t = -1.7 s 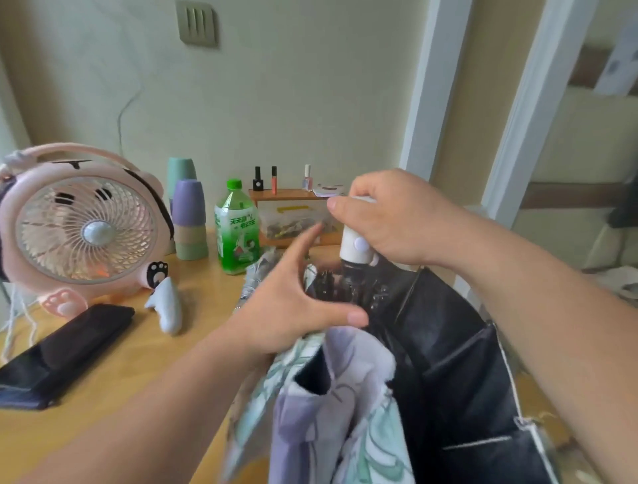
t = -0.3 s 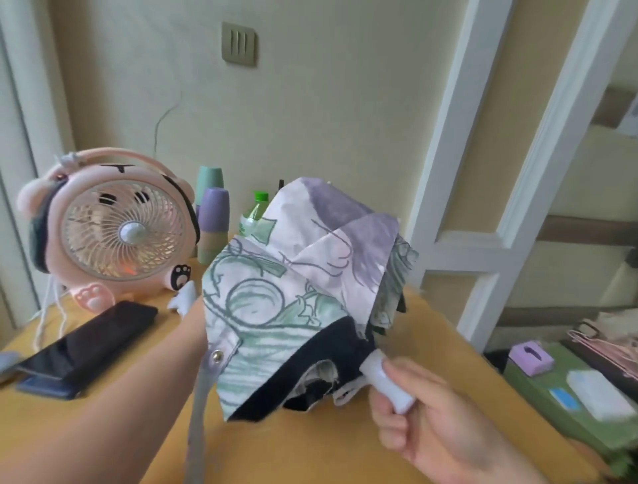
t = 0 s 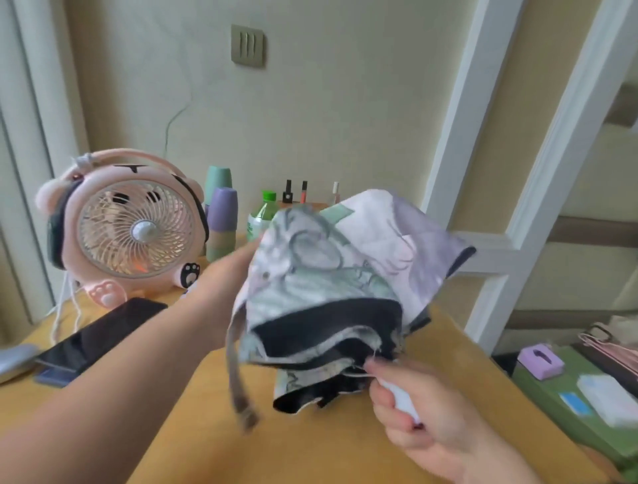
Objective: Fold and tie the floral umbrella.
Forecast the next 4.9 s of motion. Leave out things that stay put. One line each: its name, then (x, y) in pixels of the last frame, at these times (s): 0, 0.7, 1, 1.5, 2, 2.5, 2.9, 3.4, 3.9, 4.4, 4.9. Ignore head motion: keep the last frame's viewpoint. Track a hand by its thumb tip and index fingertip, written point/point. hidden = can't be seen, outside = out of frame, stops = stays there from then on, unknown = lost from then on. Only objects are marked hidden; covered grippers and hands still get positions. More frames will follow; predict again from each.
floral folding umbrella: (339, 289) (400, 318) (379, 365) (371, 294) (321, 355) (321, 356) (326, 357) (344, 371) (336, 392) (328, 404) (306, 380)
left hand: (279, 246)/(304, 242) (276, 274)/(267, 307) (301, 379)/(288, 357) (312, 280)/(306, 278) (262, 358)/(267, 347) (305, 434)/(293, 369) (302, 477)/(311, 421) (385, 437)/(356, 326) (293, 400)/(250, 447) outside/(278, 443) outside/(270, 471)
right hand: (357, 371)/(366, 374) (320, 292)/(291, 301) outside (399, 345)/(436, 250) (320, 343)/(344, 293) (331, 319)/(356, 284) (359, 424)/(363, 406) (373, 427)/(378, 434) (400, 432)/(404, 450) (387, 418)/(372, 373) (306, 363)/(321, 303)

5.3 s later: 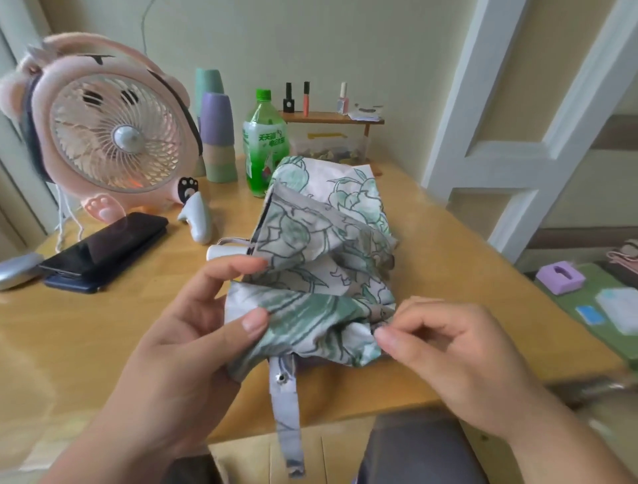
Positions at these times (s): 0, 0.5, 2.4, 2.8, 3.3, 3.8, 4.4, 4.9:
floral folding umbrella: (319, 264) (317, 265) (345, 99) (294, 188) (293, 243) (288, 258) (341, 87) (335, 214)
left hand: (273, 327)/(268, 266) (246, 315)/(230, 275) (326, 197)/(340, 210) (381, 223)/(399, 217) (374, 437)/(353, 404) (264, 207)/(261, 175) (232, 123)/(260, 76) (216, 91)/(295, 155)
right hand: (376, 346)/(383, 364) (454, 336)/(424, 332) (471, 193)/(458, 193) (390, 174)/(373, 185) (384, 239)/(370, 221) (381, 255)/(384, 248) (436, 119)/(447, 86) (416, 184)/(419, 190)

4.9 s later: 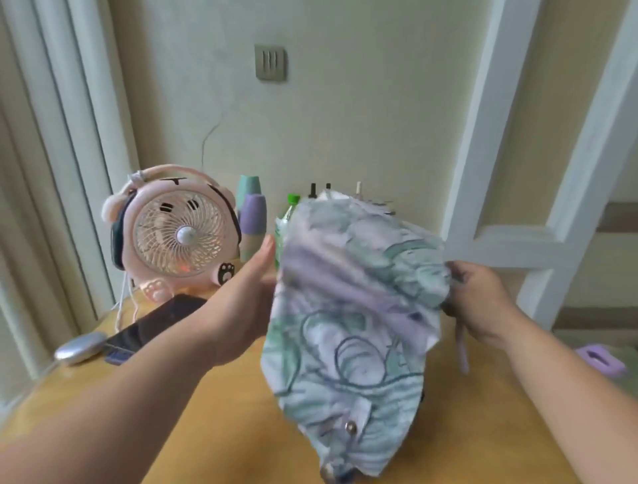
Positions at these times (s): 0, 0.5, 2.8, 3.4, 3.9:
floral folding umbrella: (354, 309) (381, 282) (337, 349) (338, 343) (330, 348)
left hand: (270, 228)/(322, 264) (303, 302)/(286, 285) (270, 280)/(278, 299) (334, 397)/(349, 351) (307, 414)/(324, 397)
right hand: (421, 284)/(424, 286) (430, 322)/(440, 338) (410, 360)/(420, 357) (411, 340)/(410, 311) outside/(309, 473)

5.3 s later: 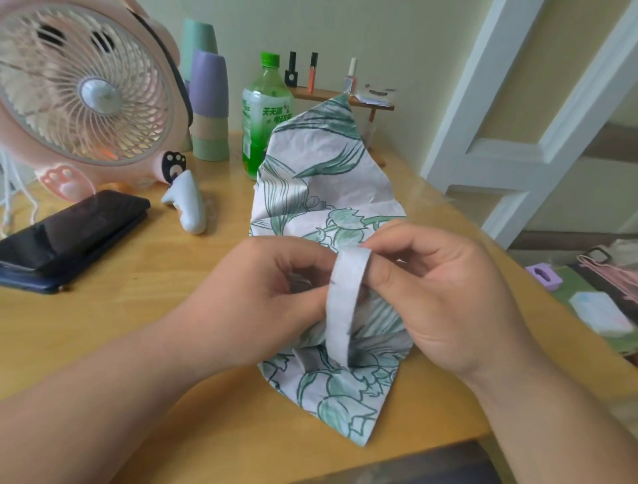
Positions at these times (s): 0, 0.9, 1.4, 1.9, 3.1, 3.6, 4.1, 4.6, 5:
floral folding umbrella: (334, 245) (320, 249) (332, 244) (331, 249) (354, 266) (348, 264) (357, 247) (352, 284) (362, 289)
left hand: (355, 292)/(358, 287) (345, 282)/(360, 282) (352, 291)/(355, 286) (351, 307)/(356, 239) (318, 175)/(313, 180) (283, 310)/(274, 315) (313, 307)/(304, 251) (261, 407)/(270, 369) (302, 435)/(278, 345)
right hand: (356, 259)/(354, 254) (338, 299)/(334, 239) (365, 290)/(363, 274) (378, 271)/(378, 255) (441, 225)/(467, 166) (443, 413)/(476, 417) (357, 384)/(349, 372) (402, 468)/(391, 480) (393, 465)/outside

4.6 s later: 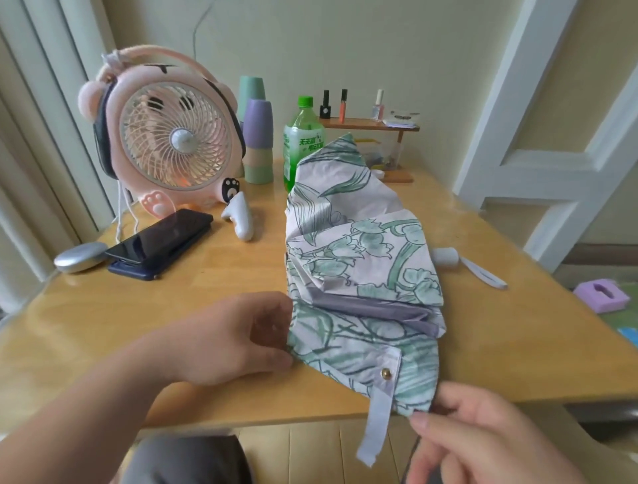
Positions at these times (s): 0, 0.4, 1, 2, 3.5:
left hand: (291, 358)/(298, 333) (316, 366)/(301, 305) (296, 365)/(293, 368) (322, 436)/(349, 361) (333, 337)/(323, 315)
right hand: (397, 409)/(387, 417) (376, 383)/(382, 412) (427, 438)/(408, 428) (392, 420)/(374, 394) (435, 276)/(427, 291)

